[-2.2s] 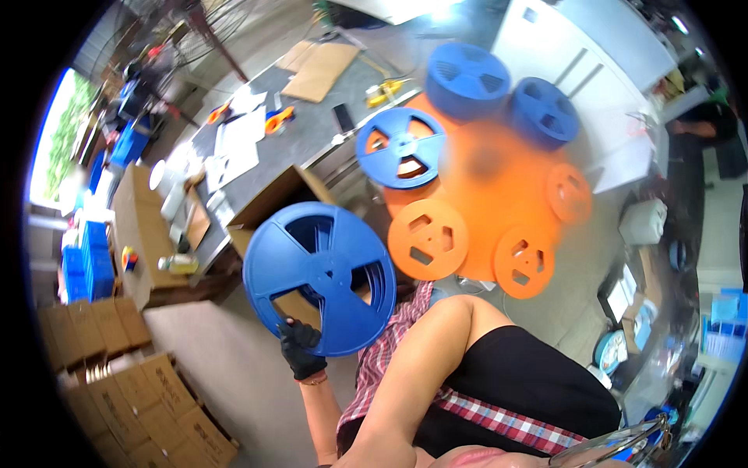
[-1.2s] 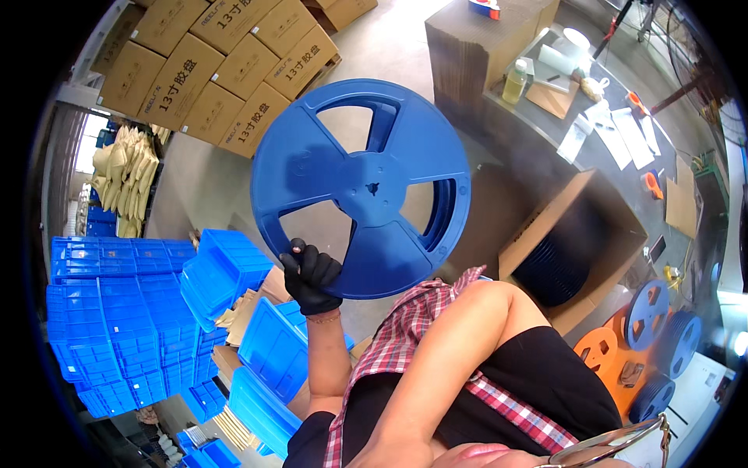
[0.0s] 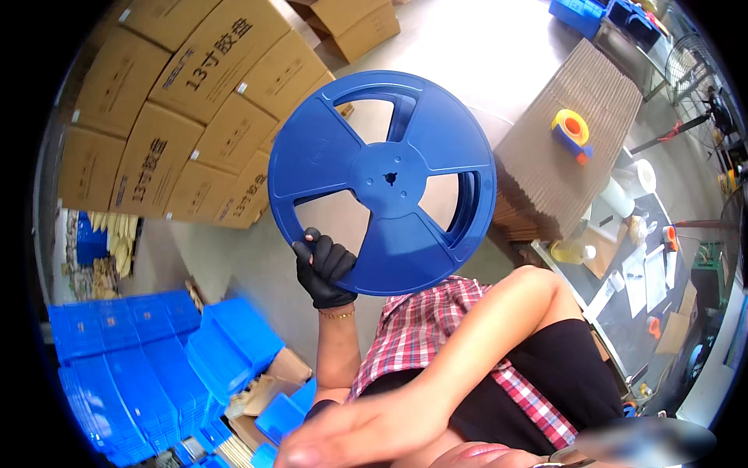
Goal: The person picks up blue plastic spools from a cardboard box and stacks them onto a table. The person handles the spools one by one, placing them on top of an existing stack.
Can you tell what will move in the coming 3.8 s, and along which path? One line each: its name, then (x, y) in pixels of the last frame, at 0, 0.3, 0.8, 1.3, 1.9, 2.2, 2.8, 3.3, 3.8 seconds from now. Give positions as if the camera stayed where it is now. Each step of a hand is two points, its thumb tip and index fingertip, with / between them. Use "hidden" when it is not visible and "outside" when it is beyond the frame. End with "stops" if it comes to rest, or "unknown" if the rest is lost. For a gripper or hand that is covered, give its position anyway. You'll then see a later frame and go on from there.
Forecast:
large blue plastic spool: (385, 181) (380, 78) (407, 11) outside outside outside outside outside outside
left hand: (291, 243)/(306, 238) (302, 104)/(313, 101) (344, 14)/(354, 12) outside outside outside outside outside outside
right hand: outside (378, 13)/outside outside outside outside outside outside outside outside

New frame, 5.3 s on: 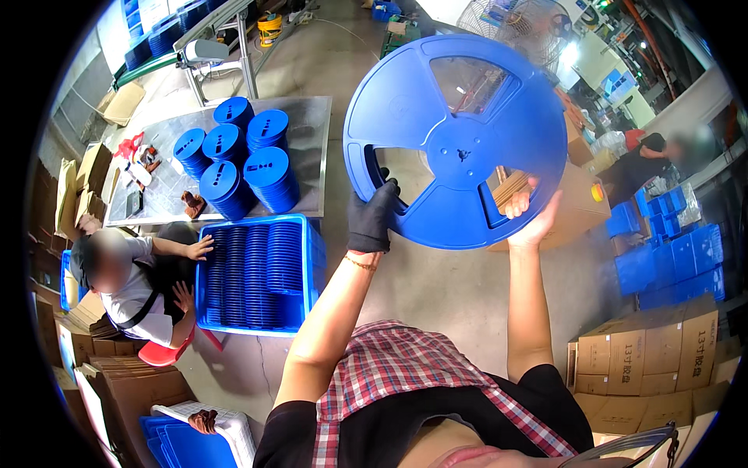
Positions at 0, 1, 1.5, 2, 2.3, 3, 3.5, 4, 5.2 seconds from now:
large blue plastic spool: (458, 146) (412, 146) (444, 161) (414, 170) (364, 185) (359, 176) (324, 194) (349, 205) (361, 209)
large blue plastic spool: hidden hidden (302, 216) (270, 244) (328, 249) (316, 270) stops
left hand: (395, 192)/(382, 176) (348, 193)/(340, 180) (252, 254)/(258, 245) (245, 289)/(249, 281) (311, 262)/(320, 260) (350, 254)/(361, 246) (328, 261)/(339, 244) (326, 270)/(337, 253) (334, 273)/(343, 258)
right hand: (562, 197)/(531, 186) (528, 212)/(491, 200) (533, 219)/(502, 213) (517, 221)/(484, 218) (468, 216)/(435, 218) (439, 215)/(411, 213) (364, 254)/(356, 231) (364, 260)/(340, 237) (360, 246)/(357, 209)

